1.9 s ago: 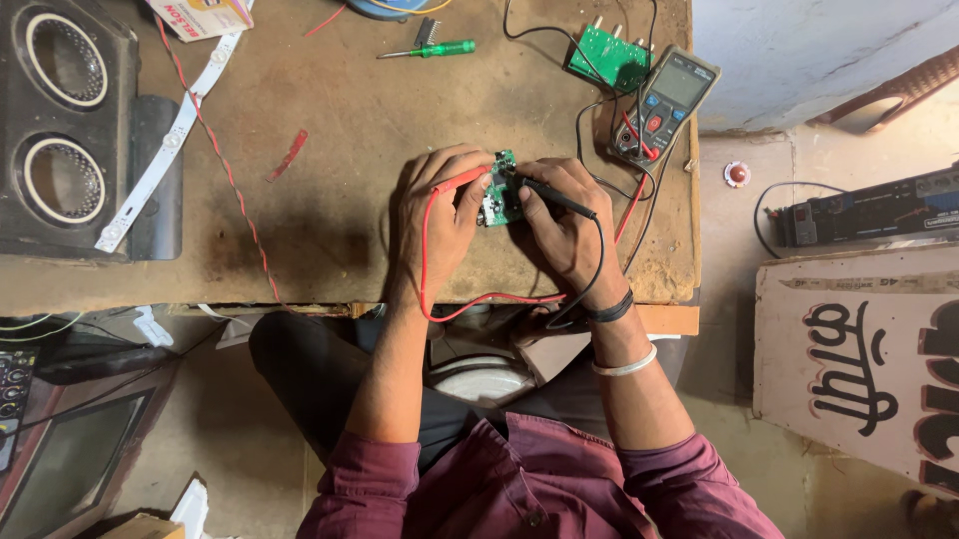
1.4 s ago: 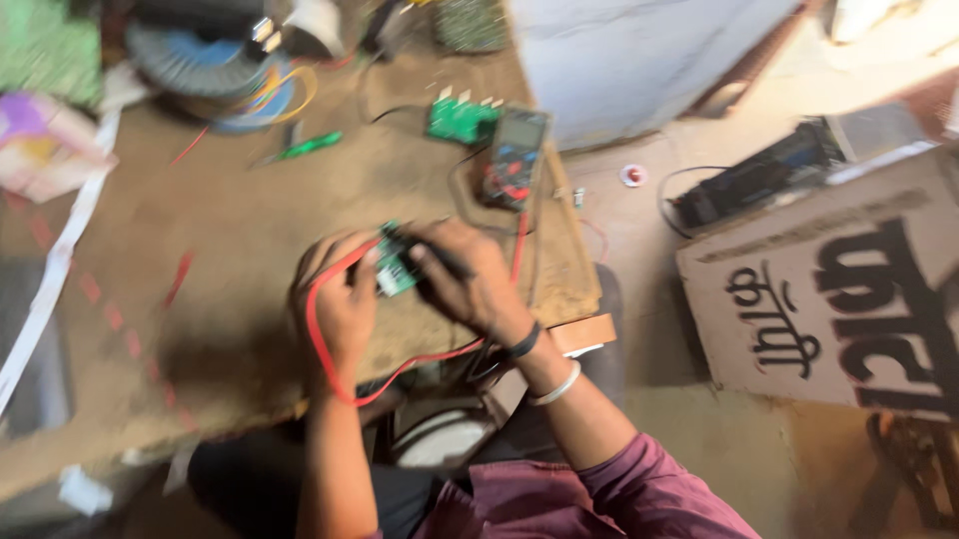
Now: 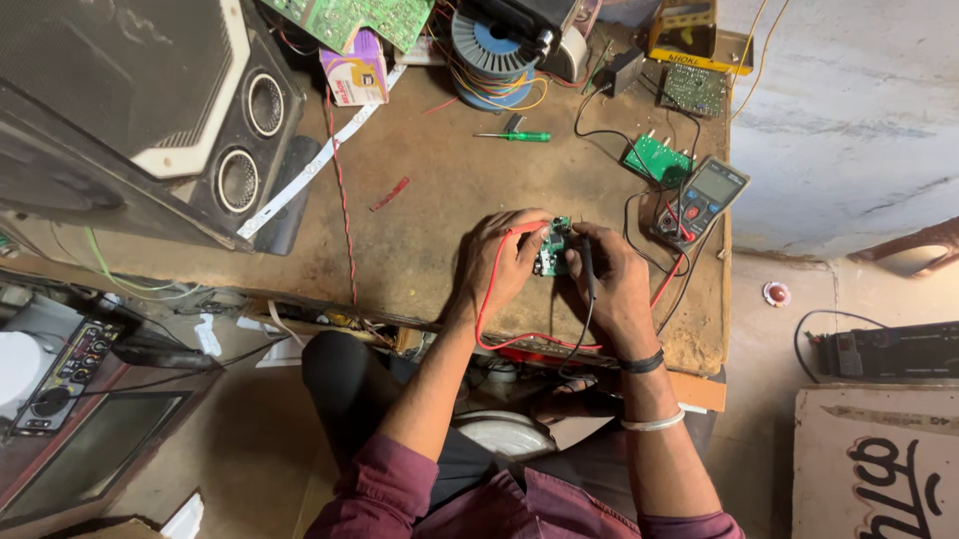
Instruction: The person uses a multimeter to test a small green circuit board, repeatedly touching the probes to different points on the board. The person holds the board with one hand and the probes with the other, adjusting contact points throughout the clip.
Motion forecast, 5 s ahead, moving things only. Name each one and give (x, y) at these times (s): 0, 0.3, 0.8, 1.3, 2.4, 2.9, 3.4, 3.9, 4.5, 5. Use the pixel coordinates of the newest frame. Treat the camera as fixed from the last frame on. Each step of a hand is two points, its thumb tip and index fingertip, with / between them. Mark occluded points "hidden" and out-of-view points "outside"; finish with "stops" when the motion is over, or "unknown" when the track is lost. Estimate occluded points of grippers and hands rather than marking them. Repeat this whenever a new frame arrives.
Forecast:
small green circuit board: (553, 247) (552, 251) (553, 242) (544, 242) (539, 217) (534, 220) (540, 234) stops
red multimeter probe: (527, 228) (527, 230) (527, 224) (517, 222) (506, 232) (487, 233) (494, 234) stops
black multimeter probe: (586, 265) (587, 269) (586, 261) (564, 265) (587, 286) (611, 251) (586, 264) stops
left hand: (546, 228)/(543, 218) (543, 230)/(541, 218) (543, 224)/(541, 213) (536, 218)/(538, 206) (554, 245)/(527, 209) (520, 224)/(518, 209) (519, 224)/(523, 215) stops
right hand: (570, 251)/(579, 226) (571, 252)/(579, 228) (571, 251)/(580, 225) (558, 261)/(568, 228) (565, 279)/(572, 248) (587, 233)/(593, 210) (559, 241)/(576, 221) (568, 246)/(566, 226) (561, 252)/(565, 232) (562, 252)/(567, 234)

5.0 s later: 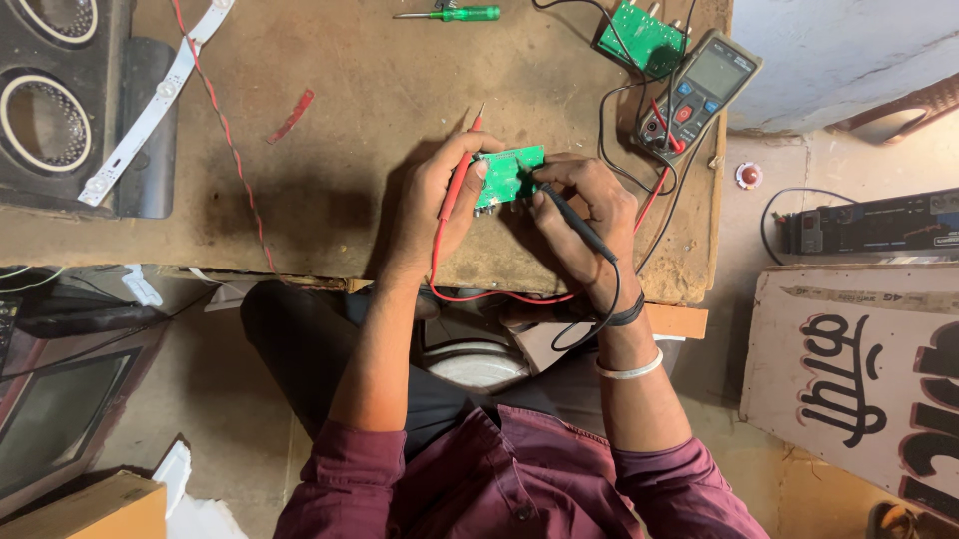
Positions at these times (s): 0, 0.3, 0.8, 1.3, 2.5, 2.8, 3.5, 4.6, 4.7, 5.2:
red multimeter probe: (458, 175) (461, 176) (479, 181) (441, 154) (434, 167) (435, 165) (452, 172) stops
black multimeter probe: (572, 217) (603, 203) (574, 203) (575, 192) (595, 211) (580, 223) (575, 218) (558, 207) (559, 205) (597, 224)
left hand: (485, 162)/(492, 150) (493, 172)/(495, 149) (496, 208)/(509, 163) (477, 172)/(468, 122) (467, 146)/(469, 137) (480, 152)/(469, 131) (489, 163)/(484, 151) (507, 195)/(488, 132) (504, 190)/(485, 135) (495, 171)/(481, 134)
right hand: (541, 198)/(546, 175) (571, 165)/(579, 140) (537, 186)/(555, 146) (548, 185)/(563, 142) (556, 171)/(567, 167) (541, 183)/(554, 178) (539, 180)/(554, 170) (522, 191)/(552, 157) (524, 189)/(556, 157) (578, 196)/(550, 160)

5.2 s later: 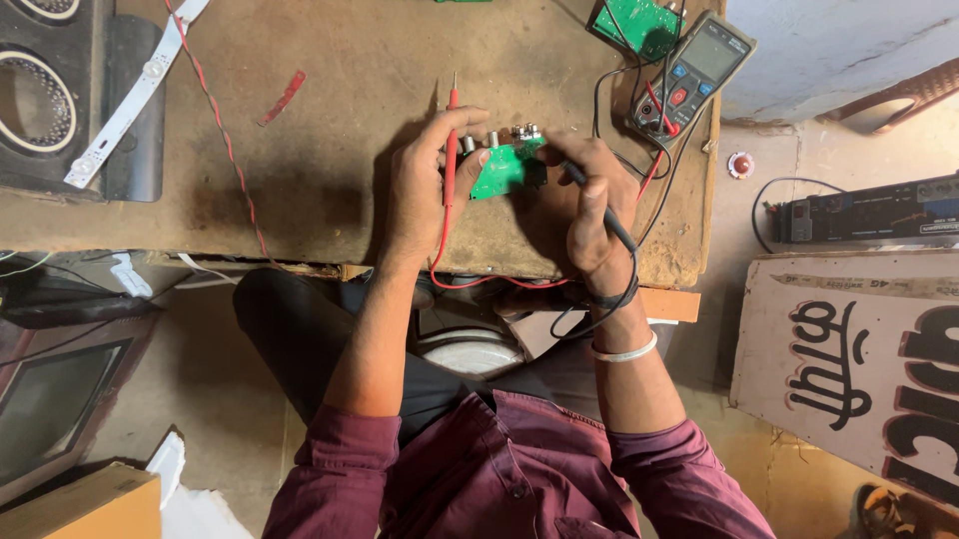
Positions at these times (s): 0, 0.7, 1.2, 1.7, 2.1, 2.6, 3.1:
small green circuit board: (505, 168) (504, 165) (503, 168) (512, 175) (503, 178) (521, 182) (515, 189)
red multimeter probe: (451, 148) (455, 146) (454, 148) (462, 160) (453, 158) (456, 159) (465, 167)
black multimeter probe: (598, 202) (566, 199) (567, 205) (566, 216) (566, 220) (608, 216) (566, 216)
left hand: (494, 150)/(480, 112) (495, 150)/(486, 113) (494, 152)/(486, 117) (499, 159)/(492, 130) (487, 167)/(482, 136) (485, 169)/(486, 142) (491, 174)/(499, 151)
right hand: (579, 173)/(550, 138) (531, 178)/(535, 156) (533, 181)/(538, 162) (531, 196)/(536, 170) (530, 201)/(537, 185) (571, 195)/(573, 156) (529, 189)/(546, 151)

